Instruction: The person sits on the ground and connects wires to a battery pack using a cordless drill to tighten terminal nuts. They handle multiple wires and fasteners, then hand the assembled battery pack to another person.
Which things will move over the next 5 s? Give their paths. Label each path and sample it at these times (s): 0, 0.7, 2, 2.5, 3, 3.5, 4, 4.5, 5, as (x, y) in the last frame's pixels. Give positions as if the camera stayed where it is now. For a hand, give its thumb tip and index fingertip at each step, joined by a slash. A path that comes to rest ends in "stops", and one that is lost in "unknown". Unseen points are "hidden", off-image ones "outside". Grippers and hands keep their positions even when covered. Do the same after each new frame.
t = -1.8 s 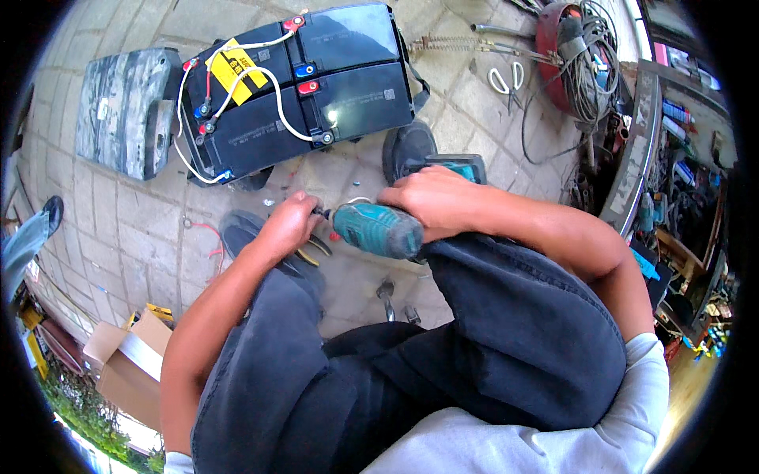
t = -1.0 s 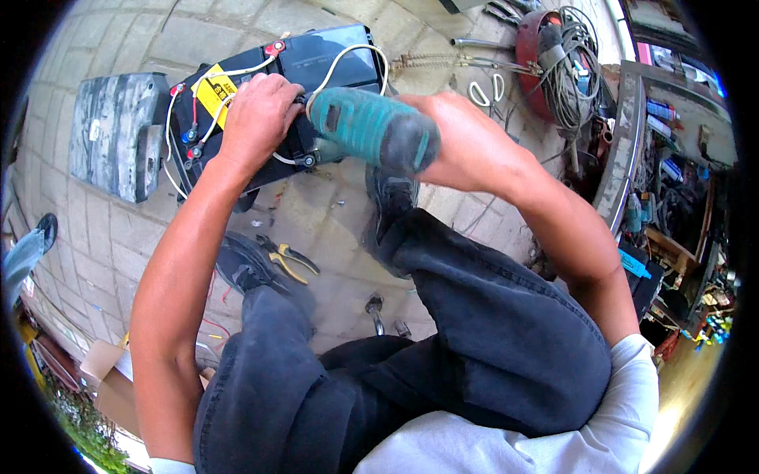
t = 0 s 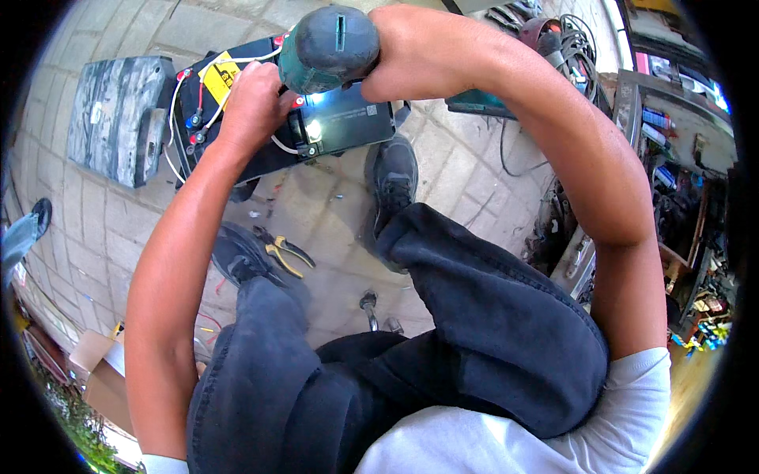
teal cordless drill: (330, 52) (328, 50) (490, 122) (462, 180) (448, 200) (456, 203) (487, 176) (495, 162) (474, 172)
white jumper wire with red and blue ends: hidden hidden (355, 21) (355, 21) (355, 21) (355, 21) (355, 21) (359, 24) (363, 39)
small metal terminal screw: hidden hidden hidden hidden (312, 140) (325, 132) (346, 102) (366, 85) (333, 106)
left hand: (295, 93)/(288, 82) (295, 92)/(290, 78) (337, 204)/(335, 201) (321, 138)/(329, 150) (298, 121)/(316, 134) (313, 112)/(331, 127) (346, 89)/(360, 102) (350, 99)/(338, 89) (311, 113)/(299, 107)
right hand: (382, 81)/(383, 72) (373, 84)/(380, 79) (478, 164)/(473, 137) (459, 221)/(454, 195) (448, 235)/(435, 189) (454, 215)/(441, 184) (461, 201)/(457, 187) (471, 190)/(468, 172) (455, 199)/(449, 179)

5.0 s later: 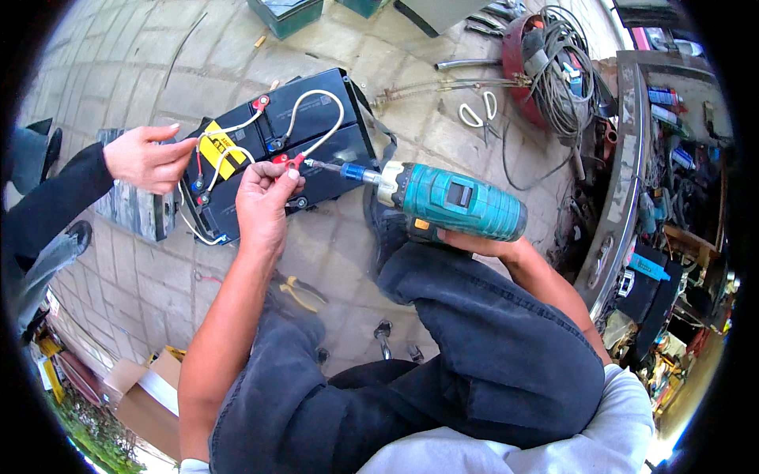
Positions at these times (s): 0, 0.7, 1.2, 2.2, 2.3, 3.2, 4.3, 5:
teal cordless drill: (454, 204) (395, 232) (340, 199) (294, 146) (301, 146) (291, 143) (475, 186) (440, 198)
white jumper wire with red and blue ends: (326, 92) (334, 115) (333, 105) (321, 100) (326, 101) hidden (334, 105) (331, 110)
left hand: (291, 171)/(281, 166) (296, 191)/(294, 178) (279, 164)/(278, 154) (281, 164)/(276, 158) (283, 164)/(278, 158) (280, 161)/(279, 159) (291, 163)/(286, 155) (278, 147)/(274, 141)
right hand: (438, 234)/(429, 215) (407, 248)/(395, 211) (363, 218)/(363, 192) (327, 169)/(338, 150) (333, 171)/(343, 152) (321, 174)/(337, 153) (468, 211)/(470, 208) (453, 218)/(459, 191)

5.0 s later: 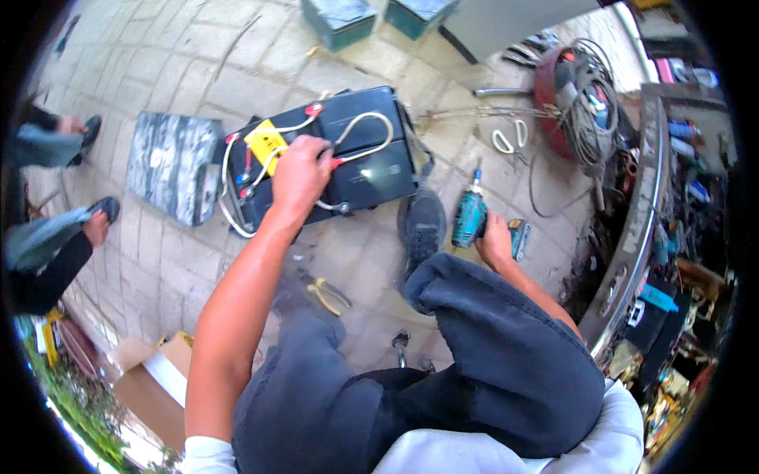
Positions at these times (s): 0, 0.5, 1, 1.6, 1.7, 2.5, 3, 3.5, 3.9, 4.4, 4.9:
left hand: (329, 152)/(325, 146) (331, 170)/(327, 154) (284, 215)/(267, 187) (268, 281)/(262, 234) (250, 317)/(248, 266) (290, 464)/(250, 450) outside/(447, 445) (395, 465)/(366, 421) (317, 452)/(293, 415) (245, 258)/(232, 234) (291, 201)/(268, 162)
right hand: (480, 240)/(488, 214) (479, 227)/(488, 198) (439, 248)/(439, 218) (448, 448)/(441, 416) (439, 462)/(429, 439) (400, 390)/(386, 354) (508, 450)/(556, 425) unknown

